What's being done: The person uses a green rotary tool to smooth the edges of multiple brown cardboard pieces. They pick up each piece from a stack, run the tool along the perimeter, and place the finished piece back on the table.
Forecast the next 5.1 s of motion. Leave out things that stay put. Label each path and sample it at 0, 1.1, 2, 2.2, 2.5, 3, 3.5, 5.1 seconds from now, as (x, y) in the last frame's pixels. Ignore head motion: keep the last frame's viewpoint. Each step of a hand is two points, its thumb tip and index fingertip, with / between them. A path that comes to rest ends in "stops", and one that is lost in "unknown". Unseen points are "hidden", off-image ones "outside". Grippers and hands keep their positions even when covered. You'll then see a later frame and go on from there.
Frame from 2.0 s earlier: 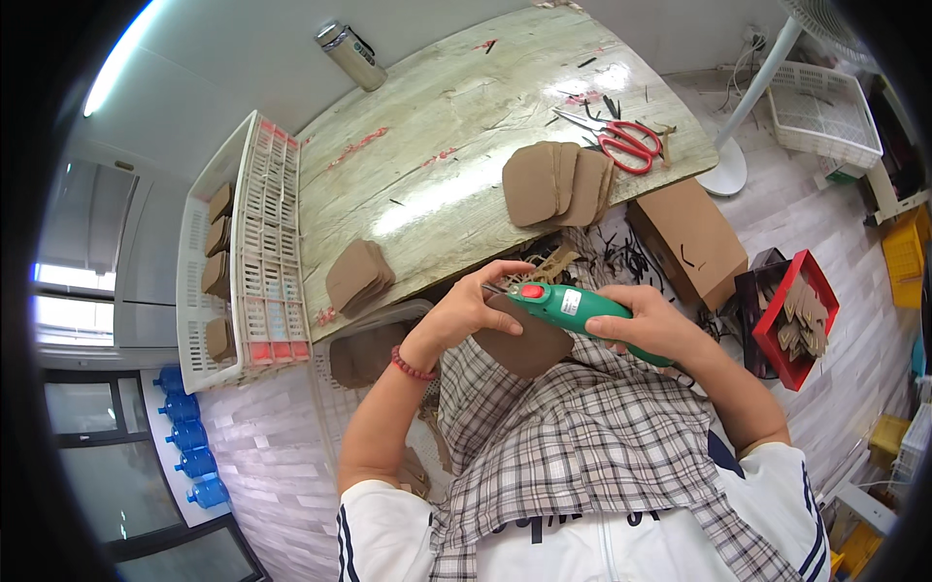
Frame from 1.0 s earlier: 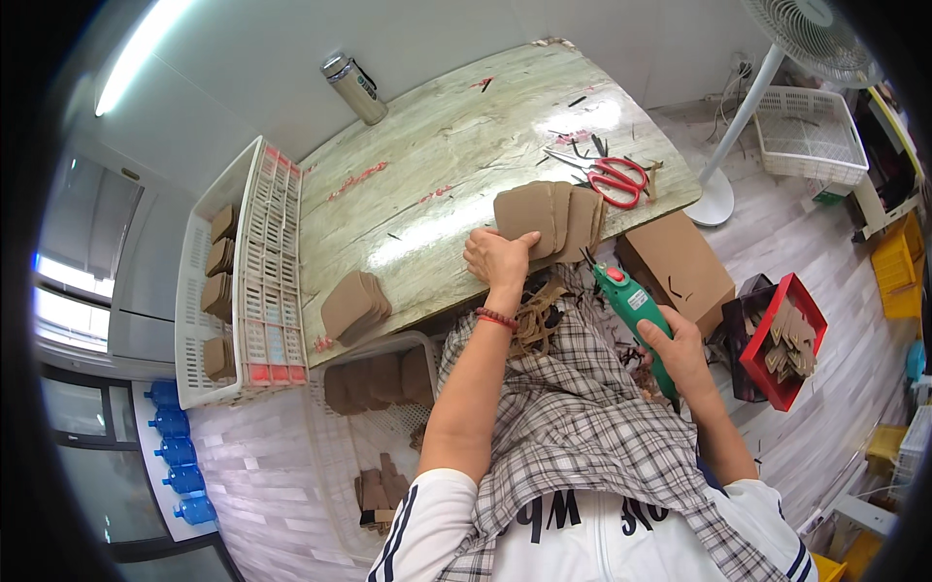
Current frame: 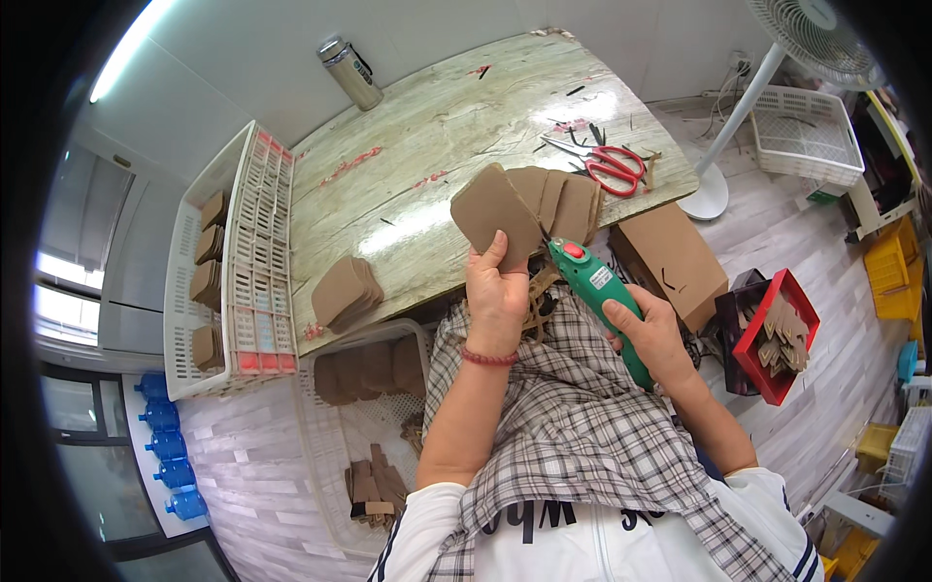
green rotary tool: (601, 290) (622, 277) (602, 306) (603, 314) (598, 320) (591, 325) (560, 320) (606, 287)
brown cardboard piece: (495, 217) (533, 254) (523, 304) (504, 306) (485, 307) (500, 320) (507, 343) (334, 286)
brown cardboard piece: (529, 191) (529, 191) (529, 191) (529, 191) (529, 191) (529, 191) (529, 191) (473, 200)
left hand: (499, 232)/(490, 215) (534, 272)/(528, 248) (505, 315)/(513, 291) (487, 308)/(484, 290) (472, 294)/(464, 282) (493, 307)/(487, 291) (503, 328)/(503, 301) (483, 213)/(470, 199)
right hand: (607, 304)/(603, 308) (630, 290)/(623, 295) (609, 322)/(610, 320) (611, 328)/(608, 329) (607, 335)/(605, 335) (600, 341)/(599, 336) (571, 334)/(571, 329) (611, 306)/(610, 306)

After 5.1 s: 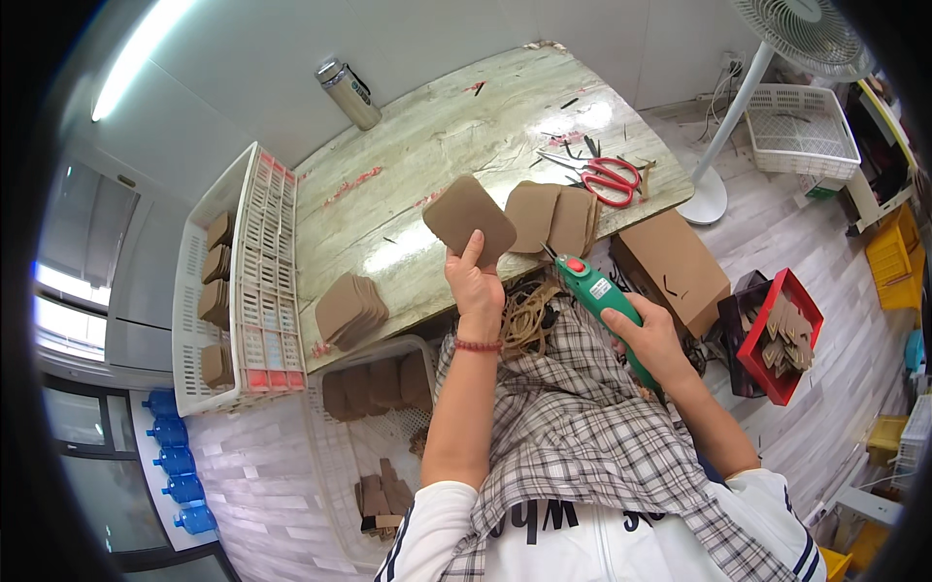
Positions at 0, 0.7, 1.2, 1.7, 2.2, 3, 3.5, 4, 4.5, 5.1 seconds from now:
green rotary tool: (603, 298) (597, 294) (608, 281) (626, 315) (611, 322) (604, 339) (594, 343) (582, 338) (572, 323) (606, 323)
brown cardboard piece: (469, 220) (497, 241) (531, 263) (516, 296) (529, 318) (496, 335) (499, 338) (513, 354) (401, 322) (338, 304)
left hand: (480, 231)/(468, 218) (506, 256)/(497, 236) (536, 278)/(529, 258) (504, 308)/(509, 278) (521, 330)/(527, 300) (481, 329)/(481, 310) (487, 323)/(484, 311) (505, 339)/(505, 323) (377, 312)/(373, 298) (403, 263)/(375, 251)
right hand: (608, 316)/(608, 316) (602, 307)/(600, 309) (614, 288)/(611, 294) (635, 332)/(630, 323) (617, 341)/(617, 332) (612, 355)/(610, 350) (603, 361)/(603, 356) (591, 353)/(591, 350) (581, 341)/(582, 336) (611, 340)/(611, 334)

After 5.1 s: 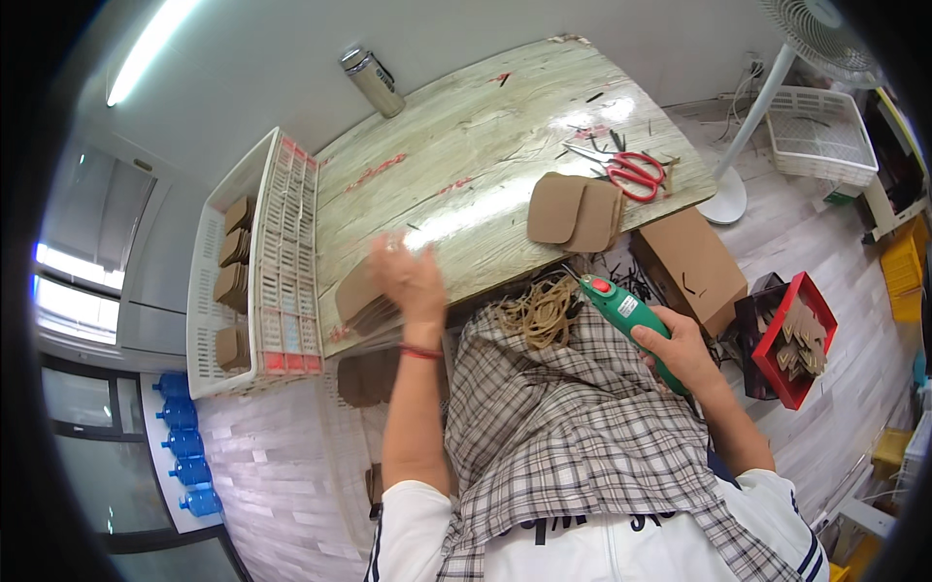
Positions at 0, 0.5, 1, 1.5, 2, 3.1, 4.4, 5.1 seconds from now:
green rotary tool: (631, 316) (654, 305) (653, 305) (629, 288) (615, 284) (643, 308) (625, 323) (616, 329)
brown cardboard piece: (555, 208) (565, 203) (566, 200) (505, 208) (519, 220) (547, 271) (534, 311) (535, 315)
left hand: (430, 247)/(402, 234) (556, 221)/(524, 214) (560, 216)/(525, 209) (499, 222)/(491, 208) (528, 235)/(512, 217) (535, 286)/(541, 259) (517, 315)/(518, 296) (523, 308)/(522, 292)
right hand: (635, 332)/(634, 326) (658, 325)/(657, 317) (656, 322)/(657, 317) (631, 306)/(631, 302) (618, 301)/(616, 295) (650, 328)/(649, 315) (633, 340)/(632, 331) (624, 348)/(623, 335)

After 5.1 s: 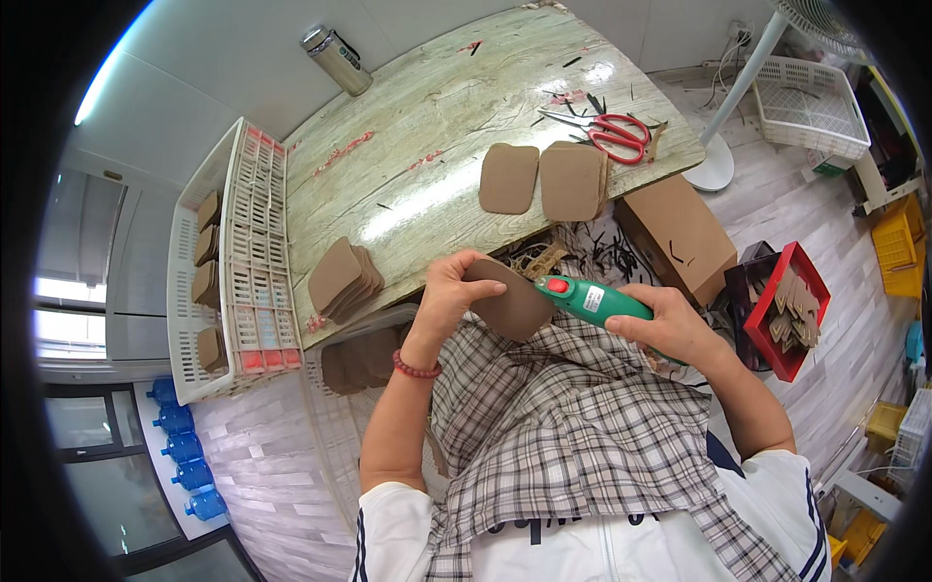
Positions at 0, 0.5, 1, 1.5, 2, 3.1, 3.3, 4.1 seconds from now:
green rotary tool: (601, 306) (574, 296) (604, 285) (585, 291) (510, 279) (457, 310) (454, 309) (551, 274)
brown cardboard piece: (508, 301) (518, 321) (328, 266) (327, 279) (325, 276) (343, 301) (349, 302) (330, 280)
left hand: (501, 287)/(499, 270) (515, 306)/(519, 261) (311, 272)/(295, 259) (307, 286)/(294, 275) (342, 287)/(317, 259) (355, 311)/(346, 287) (361, 311)/(354, 290) (333, 268)/(326, 250)
right hand: (611, 327)/(610, 312) (584, 316)/(582, 302) (613, 302)/(610, 298) (594, 307)/(595, 300) (516, 300)/(524, 280) (480, 345)/(473, 286) (477, 347)/(469, 286) (557, 309)/(563, 263)

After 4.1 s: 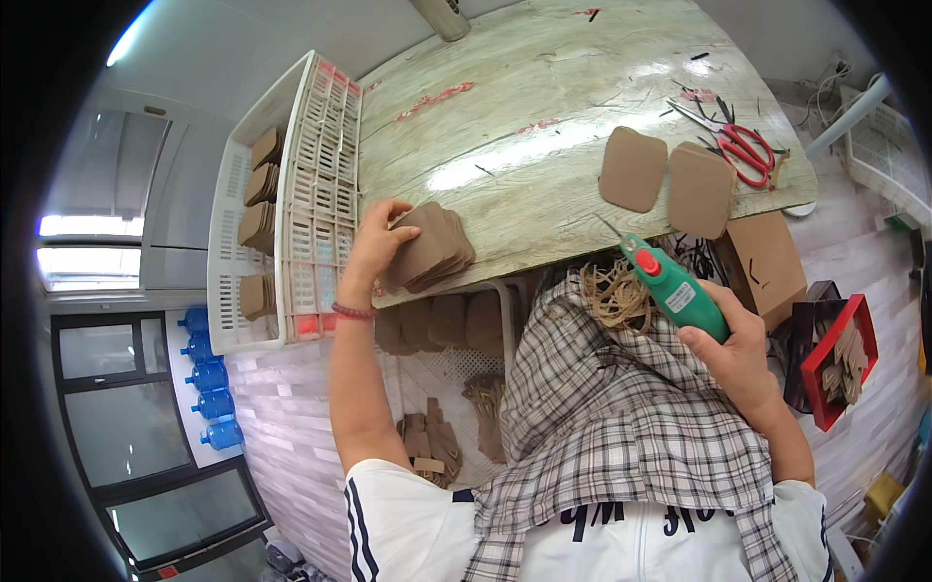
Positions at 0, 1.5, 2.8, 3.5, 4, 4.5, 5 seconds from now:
green rotary tool: (680, 295) (715, 294) (747, 310) (728, 324) (724, 338) (709, 343) (691, 343)
brown cardboard piece: (633, 169) (584, 176) (636, 243) (640, 286) (622, 306) (608, 317) (603, 326)
left hand: (414, 228)/(408, 207) (587, 204)/(568, 175) (603, 243)/(602, 219) (612, 283)/(615, 260) (593, 299)/(603, 277) (584, 296)/(585, 273) (580, 292)/(580, 274)
right hand: (680, 336)/(693, 286) (715, 322)/(714, 298) (751, 344)/(745, 320) (731, 355)/(729, 330) (732, 359)/(720, 348) (717, 371)/(713, 349) (699, 374)/(699, 343)

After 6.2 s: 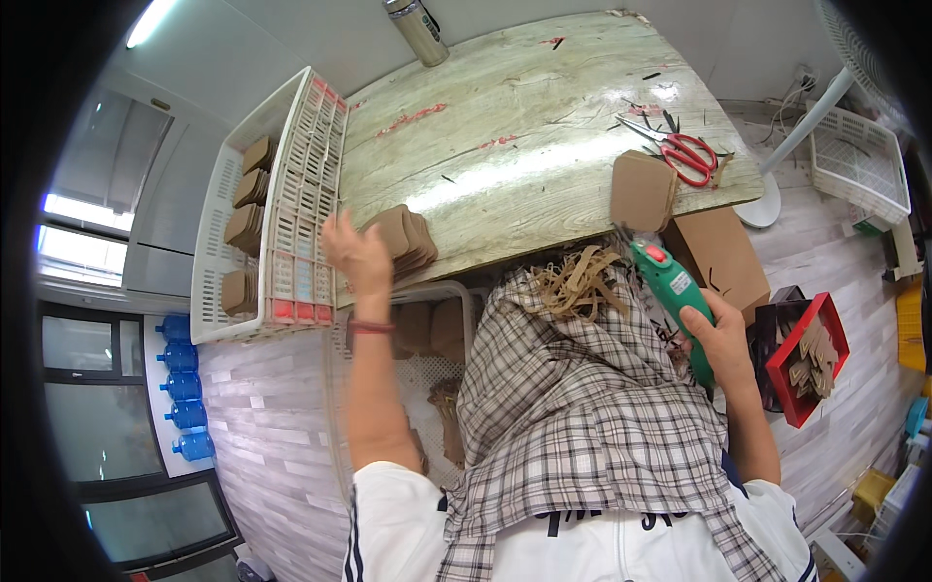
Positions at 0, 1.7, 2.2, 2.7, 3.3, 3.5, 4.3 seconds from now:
green rotary tool: (677, 292) (644, 274) (658, 267) (676, 265) (665, 296) (659, 293) (652, 318)
brown cardboard piece: (641, 191) (529, 190) (565, 206) (579, 232) (578, 270) (582, 280) (544, 296)
left hand: (369, 225)/(347, 209) (532, 203)/(522, 184) (575, 222)/(564, 197) (582, 248)/(575, 224) (567, 282)/(570, 255) (569, 292)/(575, 265) (531, 279)/(528, 265)
right hand: (683, 310)/(679, 303) (649, 293)/(644, 286) (661, 279)/(654, 276) (685, 279)/(676, 280) (671, 321)/(674, 302) (664, 314)/(664, 304) (662, 335)/(657, 333)

